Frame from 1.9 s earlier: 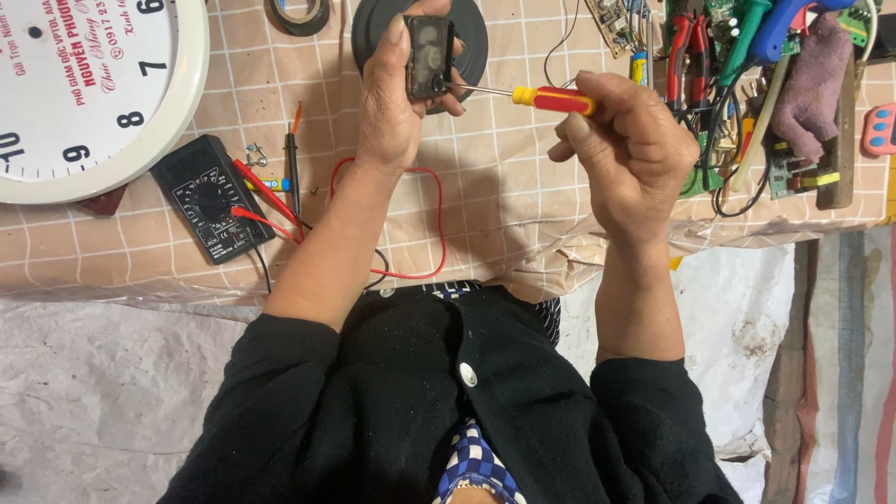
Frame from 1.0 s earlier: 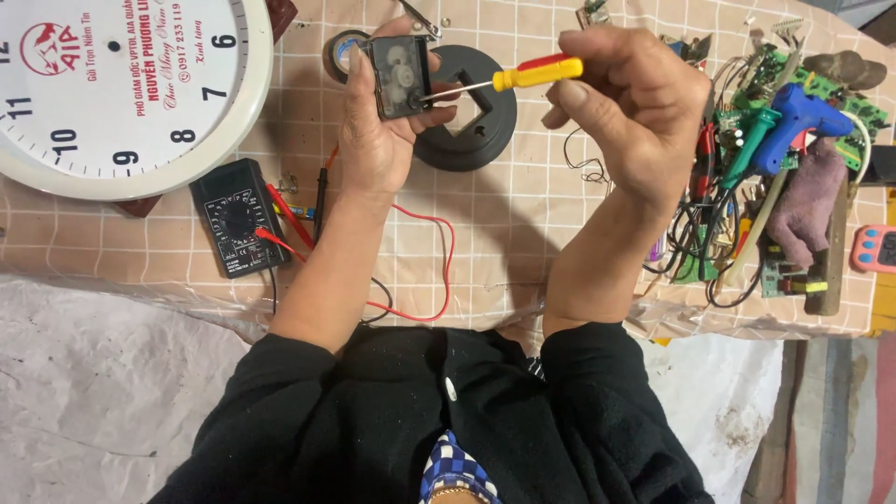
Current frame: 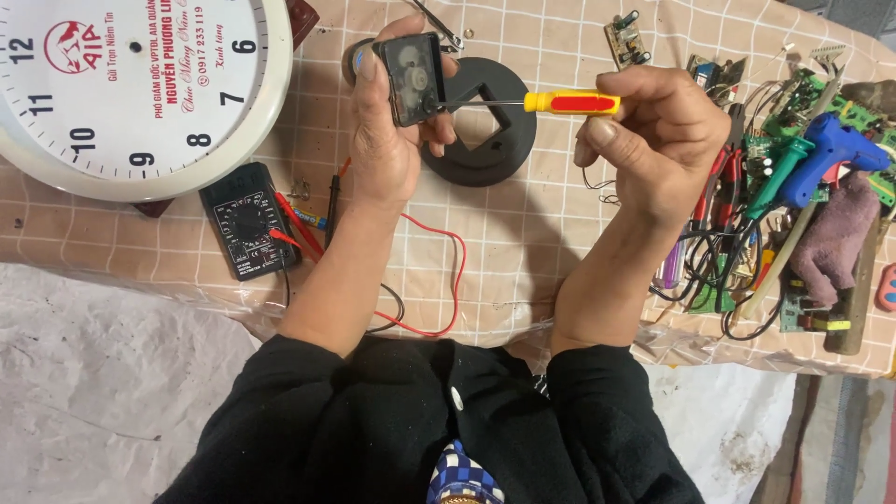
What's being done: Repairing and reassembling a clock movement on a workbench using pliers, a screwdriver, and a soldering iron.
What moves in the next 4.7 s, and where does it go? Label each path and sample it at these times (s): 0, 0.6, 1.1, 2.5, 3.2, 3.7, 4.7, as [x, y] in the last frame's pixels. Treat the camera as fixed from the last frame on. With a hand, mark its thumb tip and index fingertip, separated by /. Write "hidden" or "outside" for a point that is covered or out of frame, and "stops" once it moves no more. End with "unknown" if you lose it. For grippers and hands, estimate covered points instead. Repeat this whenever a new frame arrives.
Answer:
black clock movement with clear cover: [413, 78] [413, 76] [409, 75] [499, 228] [444, 76] [444, 76] [420, 59]
yellow and red screwdriver: [543, 102] [536, 103] [533, 98] [635, 68] [578, 100] [559, 108] [532, 86]
left hand: [370, 60]/[422, 26] [372, 64]/[417, 26] [370, 62]/[412, 27] [441, 218]/[542, 173] [403, 54]/[455, 20] [404, 57]/[452, 21] [379, 50]/[419, 5]
right hand: [596, 118]/[608, 84] [591, 89]/[593, 104] [585, 101]/[590, 84] [684, 41]/[654, 28] [655, 110]/[637, 82] [622, 121]/[605, 89] [595, 93]/[599, 78]

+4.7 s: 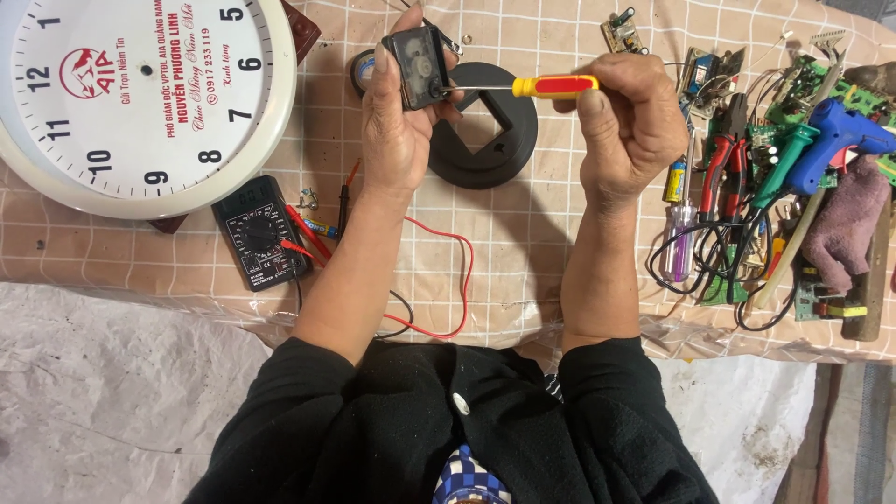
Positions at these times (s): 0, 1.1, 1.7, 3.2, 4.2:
right hand: [592, 90]/[595, 76] [585, 90]/[591, 85] [577, 92]/[582, 73] [573, 78]/[584, 66] [602, 58]/[598, 84]

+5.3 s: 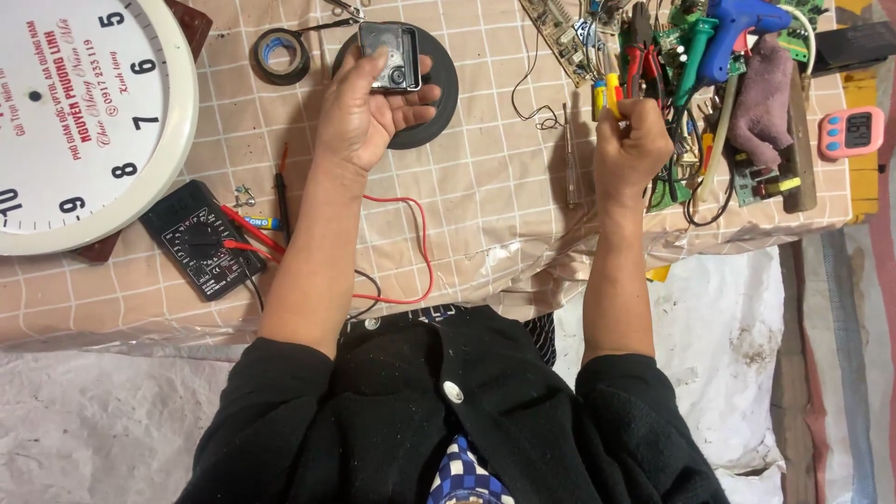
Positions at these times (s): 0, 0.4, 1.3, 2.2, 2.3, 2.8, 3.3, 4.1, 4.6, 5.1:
black clock movement with clear cover: [391, 57] [400, 60] [429, 58] [441, 63] [441, 64] [439, 71] [438, 76] [439, 84] [439, 81] [436, 75]
left hand: [385, 54]/[398, 45] [406, 67]/[408, 48] [422, 76]/[414, 58] [428, 76]/[428, 37] [428, 78]/[427, 34] [427, 79]/[427, 46] [427, 76]/[428, 61] [425, 70]/[431, 73] [432, 81]/[433, 85] [421, 74]/[433, 60]
right hand: [613, 105]/[616, 115] [599, 112]/[619, 104] [451, 53]/[449, 44] [471, 50]/[465, 57] [471, 52]/[464, 56] [461, 55]/[453, 54] [461, 59]/[452, 36] [458, 70]/[450, 44] [465, 65]/[449, 40] [470, 63]/[446, 34]

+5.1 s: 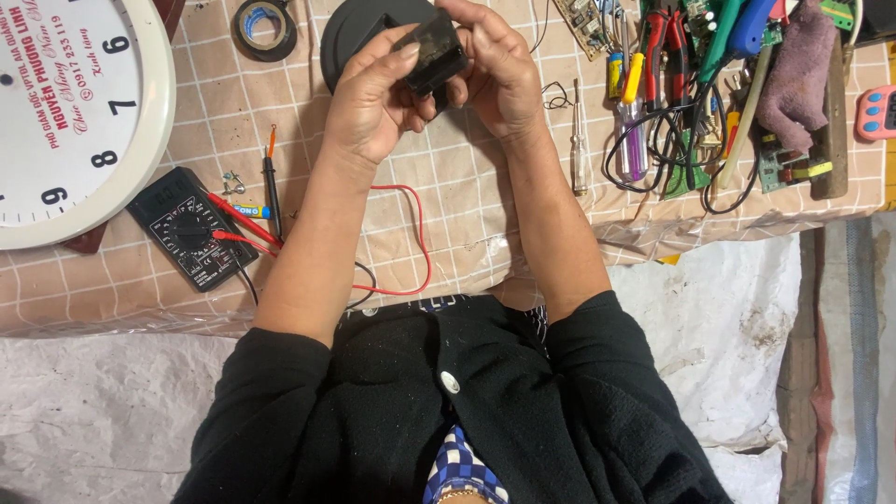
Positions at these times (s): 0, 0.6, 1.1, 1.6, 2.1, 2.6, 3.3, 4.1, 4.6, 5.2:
black clock movement with clear cover: [431, 53] [434, 58] [439, 60] [419, 37] [409, 50] [406, 49] [408, 44] [390, 41] [372, 51] [387, 59]
green-handled soldering iron: [731, 10] [731, 10] [731, 10] [731, 10] [731, 10] [727, 11] [732, 20] [527, 158] [469, 179] [457, 179]
left hand: [413, 52]/[429, 35] [412, 54]/[433, 55] [423, 60]/[434, 45] [402, 47]/[405, 21] [395, 49]/[399, 29] [365, 28]/[404, 29] [354, 28]/[403, 11] [346, 22]/[403, 16] [316, 25]/[396, 16] [326, 25]/[423, 44]
right hand: [468, 40]/[443, 5] [462, 51]/[459, 23] [494, 33]/[473, 9] unknown

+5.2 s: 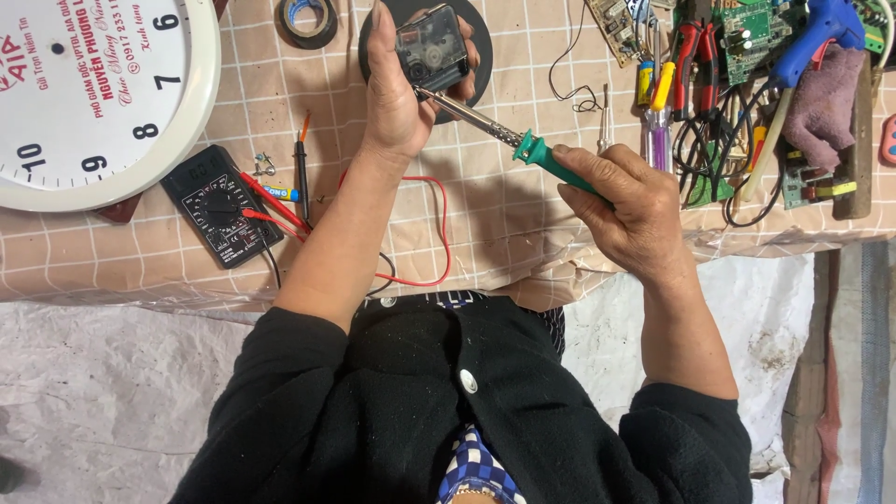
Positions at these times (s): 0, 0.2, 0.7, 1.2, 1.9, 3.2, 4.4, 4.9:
black clock movement with clear cover: [433, 49] [429, 49] [427, 48] [428, 48] [425, 47] [421, 44] [444, 62] [451, 67]
green-handled soldering iron: [529, 147] [528, 147] [524, 145] [524, 147] [549, 144] [773, 104] [600, 158] [565, 152]
left hand: [379, 12]/[468, 37] [375, 11]/[466, 36] [372, 11]/[463, 36] [374, 13]/[464, 36] [376, 14]/[457, 32] [366, 13]/[450, 24] [394, 20]/[477, 45] [410, 31]/[483, 51]
right hand: [565, 185]/[563, 149] [562, 185]/[560, 150] [559, 184]/[556, 150] [554, 184]/[557, 149] [582, 183]/[586, 143] [774, 139]/[789, 111] [623, 203]/[633, 172] [592, 192]/[591, 162]

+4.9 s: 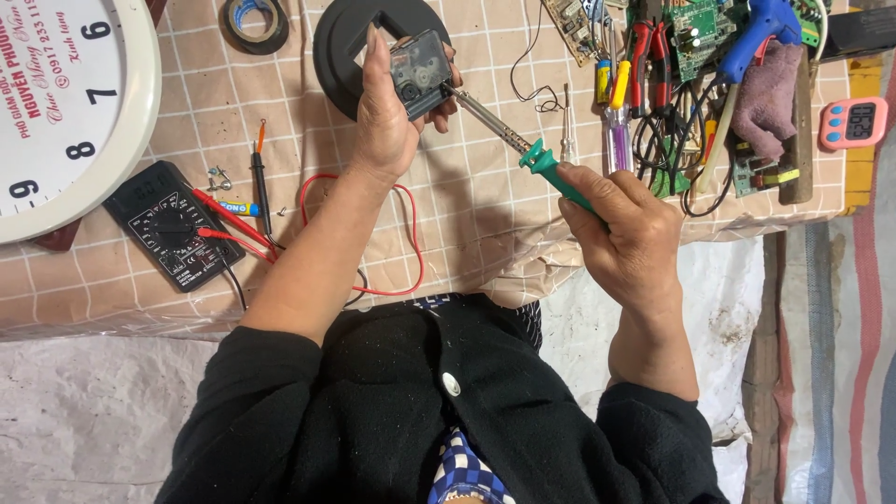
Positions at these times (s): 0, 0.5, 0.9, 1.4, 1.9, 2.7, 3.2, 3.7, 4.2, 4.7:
green-handled soldering iron: [538, 157] [533, 147] [533, 146] [534, 146] [542, 149] [736, 113] [727, 110] [721, 113] [612, 155] [535, 175]
left hand: [373, 38]/[450, 55] [372, 39]/[442, 52] [370, 37]/[442, 51] [365, 37]/[442, 51] [357, 38]/[434, 41] [357, 33]/[439, 38] [359, 37]/[440, 40] [357, 36]/[447, 50] [360, 36]/[457, 57] [372, 36]/[462, 60]
right hand: [566, 196]/[564, 166] [562, 186]/[563, 156] [563, 183]/[564, 154] [561, 184]/[564, 154] [574, 190]/[580, 153] [740, 149]/[753, 117] [727, 142]/[740, 115] [723, 145]/[732, 119] [632, 204]/[646, 170] [565, 219]/[566, 183]

